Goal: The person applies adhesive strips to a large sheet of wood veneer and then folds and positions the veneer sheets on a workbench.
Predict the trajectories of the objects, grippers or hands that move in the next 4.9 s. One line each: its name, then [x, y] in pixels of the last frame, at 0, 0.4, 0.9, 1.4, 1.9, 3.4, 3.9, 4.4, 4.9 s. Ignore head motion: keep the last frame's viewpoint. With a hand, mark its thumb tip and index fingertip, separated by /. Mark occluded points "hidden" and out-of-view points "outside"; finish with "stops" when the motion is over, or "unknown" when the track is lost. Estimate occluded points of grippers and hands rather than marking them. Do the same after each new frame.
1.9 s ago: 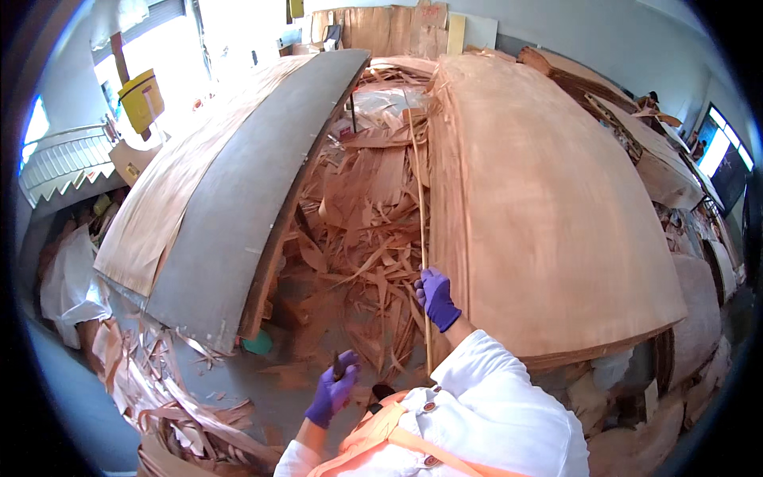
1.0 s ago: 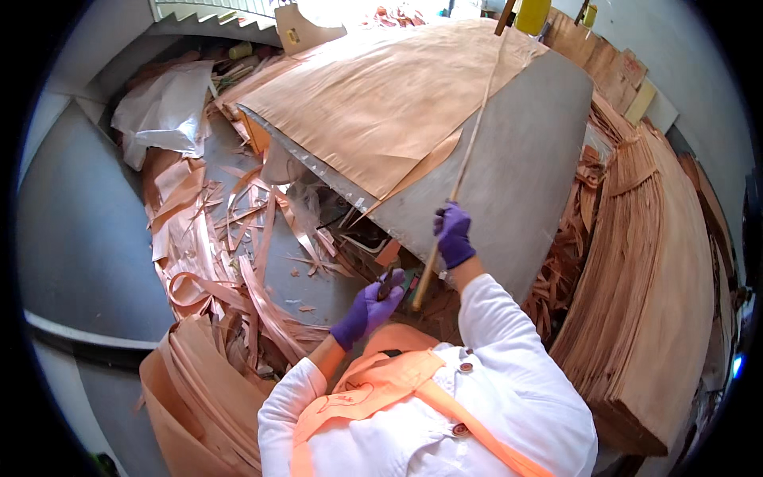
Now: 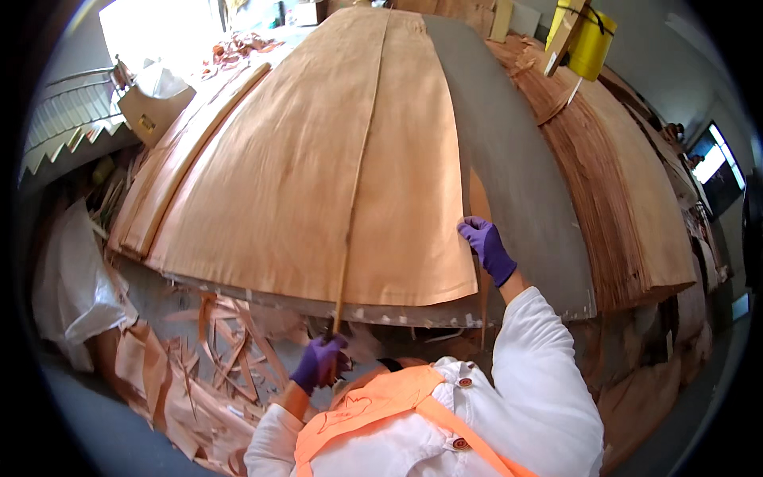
long thin wooden stick: [361, 161] [335, 294] [336, 307] [338, 322] [340, 341] [340, 341] hidden hidden hidden
wooden-handled knife: [328, 333] [324, 330] [305, 335] [301, 314] hidden [112, 265] [182, 303] [232, 307] [255, 278]
large veneer sheet: [334, 167] [292, 147] [281, 149] [251, 179] [249, 182] [247, 154] [336, 150] [357, 158] [348, 141]
left hand: [341, 339]/[343, 346] [338, 336]/[343, 341] [317, 337]/[326, 345] [317, 318]/[325, 327] [235, 315]/[249, 318] [126, 254]/[126, 244] [199, 294]/[195, 282] [249, 302]/[246, 290] [273, 277]/[270, 266]
right hand: [459, 222]/[455, 225] [305, 171]/[307, 166] [216, 233]/[219, 226] [336, 217]/[339, 213] [331, 237]/[328, 235] [358, 239]/[358, 231] [483, 285]/[481, 280] [506, 308]/[506, 310] [519, 271]/[521, 269]

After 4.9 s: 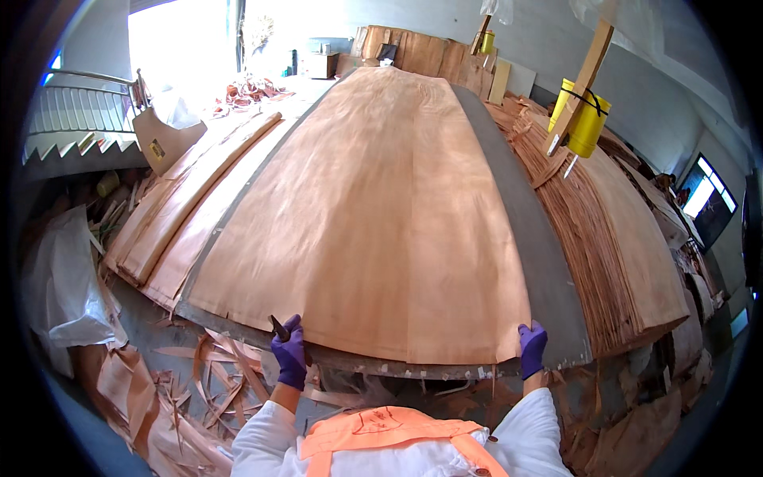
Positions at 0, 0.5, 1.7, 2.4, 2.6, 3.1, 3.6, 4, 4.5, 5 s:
long thin wooden stick: hidden hidden hidden [494, 380] [496, 377] [520, 372] [520, 368] [517, 368] [535, 377] [505, 283]
wooden-handled knife: [280, 329] [280, 326] [267, 342] [369, 316] [358, 313] [348, 311] [339, 307] [332, 309] [336, 310] [340, 311]
large veneer sheet: [376, 209] [373, 210] [354, 235] [387, 209] [396, 206] [437, 217] [457, 228] [467, 231] [475, 235] [475, 245]
left hand: [299, 329]/[296, 319] [298, 327]/[295, 316] [283, 344]/[286, 336] [360, 317]/[361, 300] [352, 317]/[352, 299] [345, 316]/[346, 296] [335, 312]/[339, 294] [331, 313]/[335, 296] [330, 312]/[333, 296] [337, 314]/[339, 295]
right hand: [522, 327]/[524, 325] [519, 325]/[523, 321] [526, 350]/[523, 358] [493, 389]/[489, 393] [498, 389]/[493, 391] [528, 373]/[525, 366] [530, 367]/[528, 357] [528, 368]/[526, 357] [547, 387]/[545, 384] [520, 379]/[525, 370]

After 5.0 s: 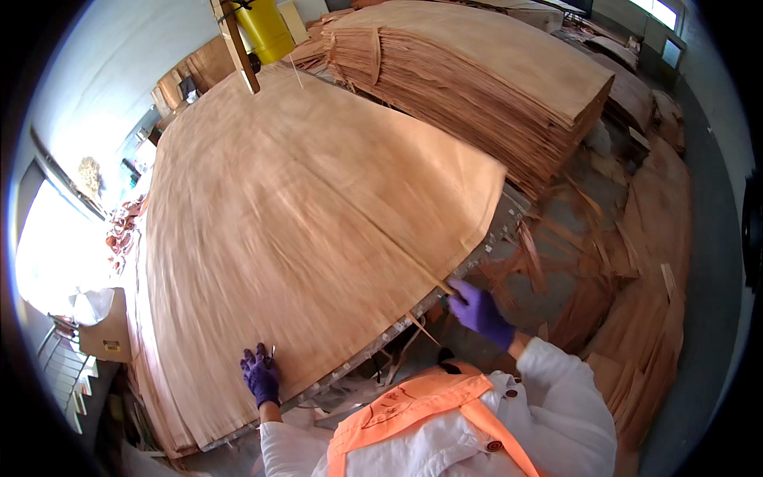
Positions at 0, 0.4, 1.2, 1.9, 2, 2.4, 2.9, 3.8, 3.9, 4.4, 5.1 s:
long thin wooden stick: [364, 218] [317, 226] hidden hidden hidden [202, 236] [202, 236] [202, 236] [202, 236] [202, 236] hidden
wooden-handled knife: [271, 357] [267, 355] [524, 263] [607, 292] [613, 298] [615, 306] [558, 185] [444, 110] [431, 102] [394, 60] [386, 23]
large veneer sheet: [304, 215] [369, 156] stops
left hand: [270, 361]/[259, 346] [266, 363]/[257, 348] [536, 273]/[536, 254] [531, 212]/[532, 205] [515, 196]/[513, 191] [434, 183]/[416, 177] [424, 226]/[403, 217] [379, 125]/[370, 123] [372, 120]/[363, 119] [322, 86]/[316, 84] [351, 47]/[343, 46]
right hand: [452, 299]/[451, 284] [413, 317]/[409, 303] [524, 304]/[525, 287] [612, 287]/[608, 286] [614, 297]/[612, 295] [621, 292]/[616, 294] [556, 189]/[553, 193] [441, 112]/[443, 116] [428, 103]/[430, 108] [391, 62]/[391, 65] [384, 26]/[385, 27]

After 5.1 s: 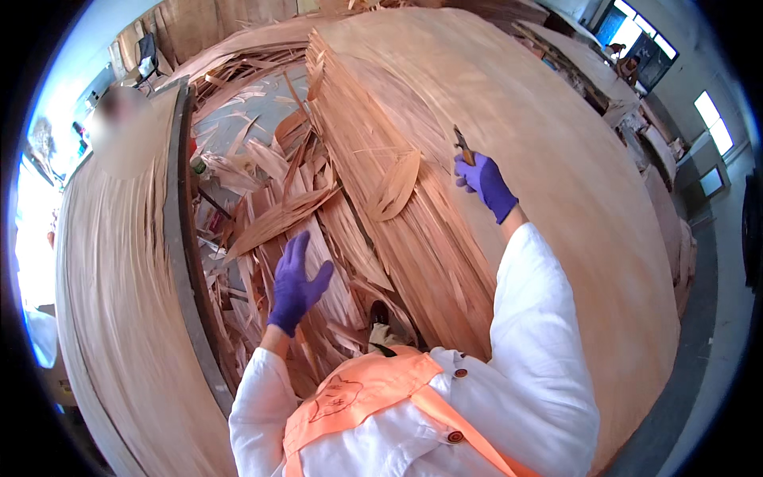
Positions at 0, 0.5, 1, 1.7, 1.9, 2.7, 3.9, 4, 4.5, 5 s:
wooden-handled knife: [465, 150] [444, 146] [446, 153] [416, 141] [428, 135] [466, 158] [468, 156] [458, 166] [463, 169] [462, 174]
small leaf-shaped veneer scrap: [395, 185] [395, 185] [397, 189] [392, 187] [388, 191] [400, 171] [400, 171] [400, 171] [400, 171] [402, 165]
left hand: [331, 264]/[306, 234] [408, 184]/[399, 154] [401, 178]/[401, 171] [392, 165]/[394, 165] [391, 172]/[393, 175] [338, 216]/[346, 196] [424, 188]/[426, 189] [426, 178]/[430, 177] [431, 197]/[433, 187] [425, 191]/[433, 171]
right hand: [455, 160]/[455, 159] [440, 154]/[440, 157] [441, 161]/[439, 163] [404, 152]/[400, 157] [413, 141]/[407, 144] [457, 170]/[458, 174] [454, 165]/[452, 169] [446, 173]/[443, 176] [454, 180]/[458, 180] [453, 186]/[458, 187]

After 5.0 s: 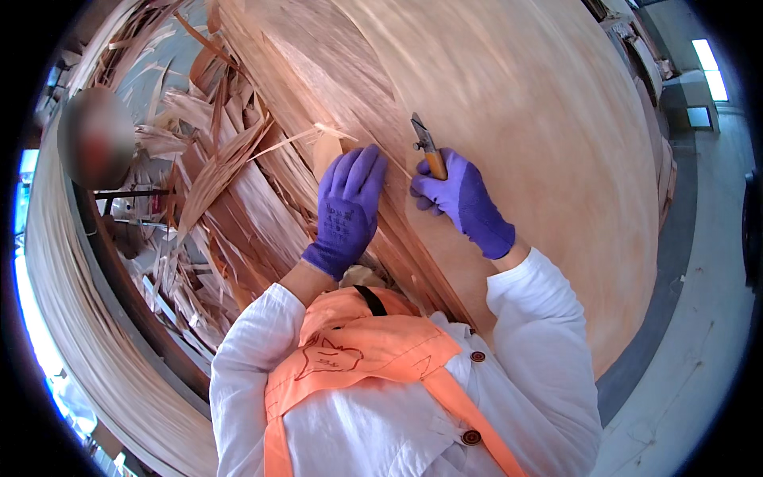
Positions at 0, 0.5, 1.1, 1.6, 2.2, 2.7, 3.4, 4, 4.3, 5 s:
wooden-handled knife: [430, 153] [422, 155] [418, 150] [468, 96] [411, 107] [351, 125] [278, 195] [284, 182] [280, 184] [212, 119]
small leaf-shaped veneer scrap: [329, 150] [328, 145] [324, 165] [305, 169] [237, 171] [200, 263] hidden hidden hidden hidden
wide pale veneer strip: [265, 215] [265, 215] [265, 215] [265, 215] [265, 215] [265, 215] [265, 215] [265, 215] [265, 213] [188, 196]
frayed curved veneer strip: [218, 171] [218, 171] [218, 171] [218, 171] [218, 171] [218, 171] [218, 171] [218, 171] [218, 171] [165, 178]
left hand: [372, 190]/[382, 157] [369, 186]/[389, 157] [382, 190]/[405, 169] [374, 205]/[376, 168] [274, 172]/[276, 169] [164, 277]/[163, 277] [132, 363]/[119, 361] unknown
right hand: [416, 179]/[424, 173] [411, 180]/[417, 177] [412, 173]/[417, 168] [444, 106]/[438, 101] [392, 122]/[388, 115] [331, 145]/[335, 136] [274, 208]/[278, 209] [279, 191]/[285, 184] [278, 195]/[282, 192] [211, 135]/[212, 130]

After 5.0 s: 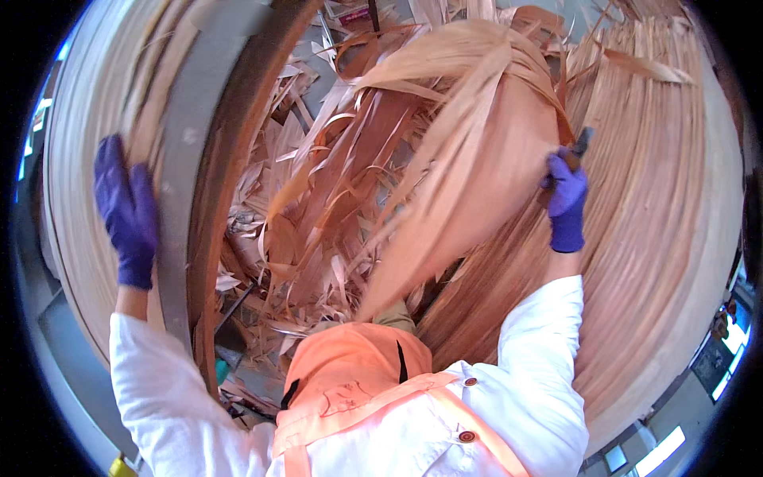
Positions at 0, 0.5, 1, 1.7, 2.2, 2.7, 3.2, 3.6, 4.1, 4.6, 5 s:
wooden-handled knife: [573, 155] [717, 162] [703, 138] [617, 63] [589, 52] [388, 66] [416, 75] [499, 38] hidden hidden hidden
wide pale veneer strip: [489, 173] [621, 210] [622, 179] [567, 116] [551, 98] [479, 47] stops
frayed curved veneer strip: [441, 54] [498, 31] outside [363, 61] [337, 87] [337, 87] [337, 87] [337, 87] hidden hidden hidden
long reddish veneer strip: [364, 155] [364, 155] [364, 155] [364, 155] [364, 155] [400, 83] [413, 92] [477, 45] hidden hidden hidden
left hand: [136, 167]/[116, 140] [155, 151]/[126, 129] [166, 155]/[132, 130] [156, 40]/[141, 26] [111, 87]/[100, 70] [177, 20]/[159, 10] [180, 17]/[168, 10] [133, 49]/[127, 41] [162, 34]/outside [323, 341]/[234, 218] [296, 286]/[273, 253]
right hand: [554, 156]/[554, 150] [701, 167]/[696, 154] [692, 152]/[692, 155] [613, 70]/[618, 73] [583, 57]/[586, 61] [388, 70]/[390, 66] [407, 77]/[410, 75] [482, 27]/[482, 18] unknown

